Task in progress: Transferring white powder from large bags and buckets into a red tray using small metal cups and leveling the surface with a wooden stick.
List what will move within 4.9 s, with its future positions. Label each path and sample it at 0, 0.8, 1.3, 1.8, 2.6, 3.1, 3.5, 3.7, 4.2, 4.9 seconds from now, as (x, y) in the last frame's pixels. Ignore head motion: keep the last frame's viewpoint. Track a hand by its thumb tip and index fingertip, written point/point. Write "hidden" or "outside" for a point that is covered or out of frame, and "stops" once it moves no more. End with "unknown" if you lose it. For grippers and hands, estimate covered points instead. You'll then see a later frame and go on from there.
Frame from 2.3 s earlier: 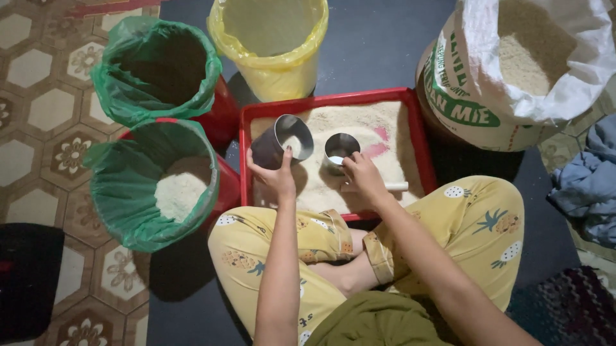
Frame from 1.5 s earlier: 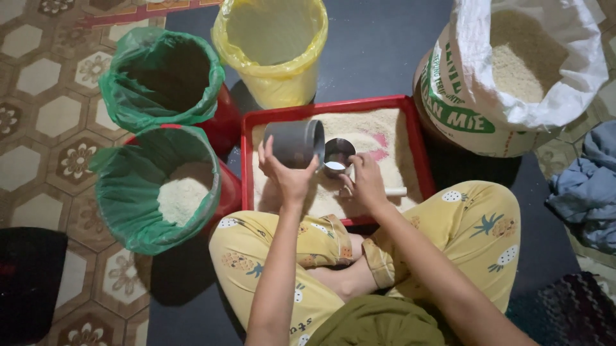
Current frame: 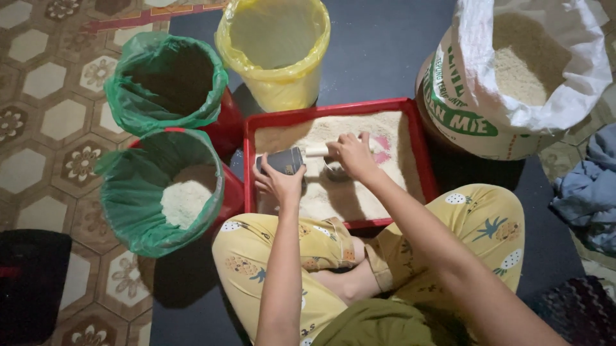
large dark gray cup: (282, 164) (280, 171) (280, 171) (279, 169) (277, 166) (310, 161) (302, 157) (285, 156) (299, 157) (318, 131)
small shiny metal cup: (336, 167) (343, 159) (307, 126) (177, 113) (385, 149) (357, 162) (357, 149) (344, 166) (344, 163) (338, 159)
pale leveling stick: (332, 150) (337, 175) (341, 199) stops
left hand: (305, 168)/(267, 153) (345, 177)/(344, 173) (289, 162)/(287, 153) (293, 172)/(292, 170) (309, 168)/(266, 156) (333, 170)/(296, 148) (308, 159)/(271, 158) (299, 158)/(255, 156) (319, 164)/(273, 152) (340, 151)/(311, 122)
right hand: (334, 156)/(329, 149) (339, 181)/(356, 149) (312, 153)/(308, 104) (182, 125)/(122, 132) (383, 150)/(395, 156) (365, 163)/(367, 176) (363, 163)/(367, 163) (347, 179)/(355, 173) (347, 182)/(352, 172) (341, 208)/(339, 193)

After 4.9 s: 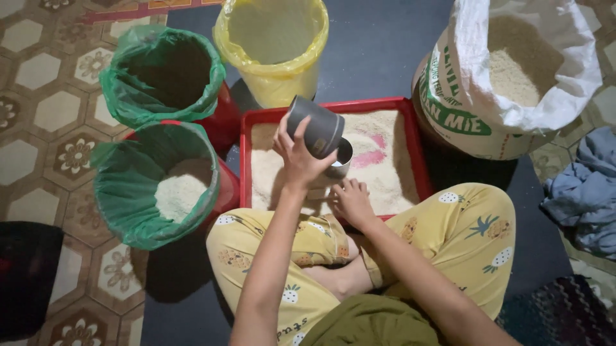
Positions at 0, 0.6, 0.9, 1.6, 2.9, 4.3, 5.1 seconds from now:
large dark gray cup: (315, 127) (293, 130) (280, 168) (278, 165) (284, 160) (284, 160) (302, 159)
small shiny metal cup: (338, 159) (338, 159) (338, 159) (338, 159) (271, 119) (342, 156) (265, 164)
pale leveling stick: (328, 193) (334, 192) (342, 156) (331, 161) (345, 194) stops
left hand: (336, 148)/(308, 118) (318, 144)/(276, 119) (299, 169)/(256, 154) (302, 165)/(272, 155) (305, 156)/(316, 151) (347, 168)/(330, 154) (272, 163)/(267, 172)
right hand: (336, 206)/(335, 191) (339, 195)/(332, 186) (344, 165)/(341, 154) (338, 169)/(337, 160) (297, 139)/(263, 93) (335, 173)/(354, 134) (312, 164)/(311, 165)

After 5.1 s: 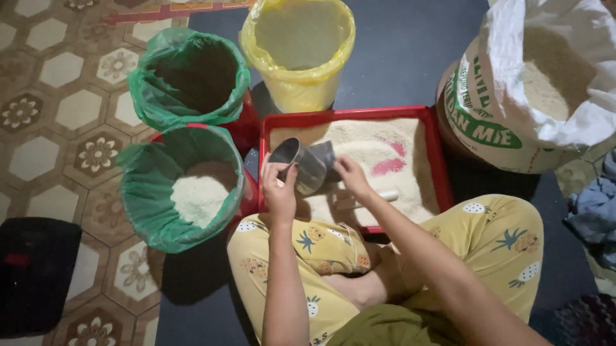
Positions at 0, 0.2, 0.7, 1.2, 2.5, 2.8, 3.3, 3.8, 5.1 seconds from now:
large dark gray cup: (323, 160) (348, 155) (361, 157) (368, 153) (375, 161) (387, 156) (384, 119) (380, 125) (402, 145)
small shiny metal cup: (297, 165) (304, 161) (310, 170) (291, 176) (326, 168) (323, 150) (343, 157) stops
pale leveling stick: (368, 199) (368, 199) (368, 199) (368, 199) (368, 199) (368, 199) (368, 199) (368, 197) (356, 155)
left hand: (300, 163)/(295, 172) (297, 157)/(294, 169) (299, 161)/(301, 169) (293, 166)/(287, 167) (330, 165)/(328, 167) (333, 154)/(333, 153) (352, 169)/(355, 164) (357, 196)/(353, 196) (345, 160)/(344, 148)
right hand: (331, 165)/(330, 166) (365, 149)/(362, 149) (365, 174)/(362, 163) (375, 150)/(384, 138) (354, 178)/(385, 145) (376, 160)/(407, 146) (366, 153)/(387, 108) (369, 155)/(378, 116) (404, 137)/(424, 143)

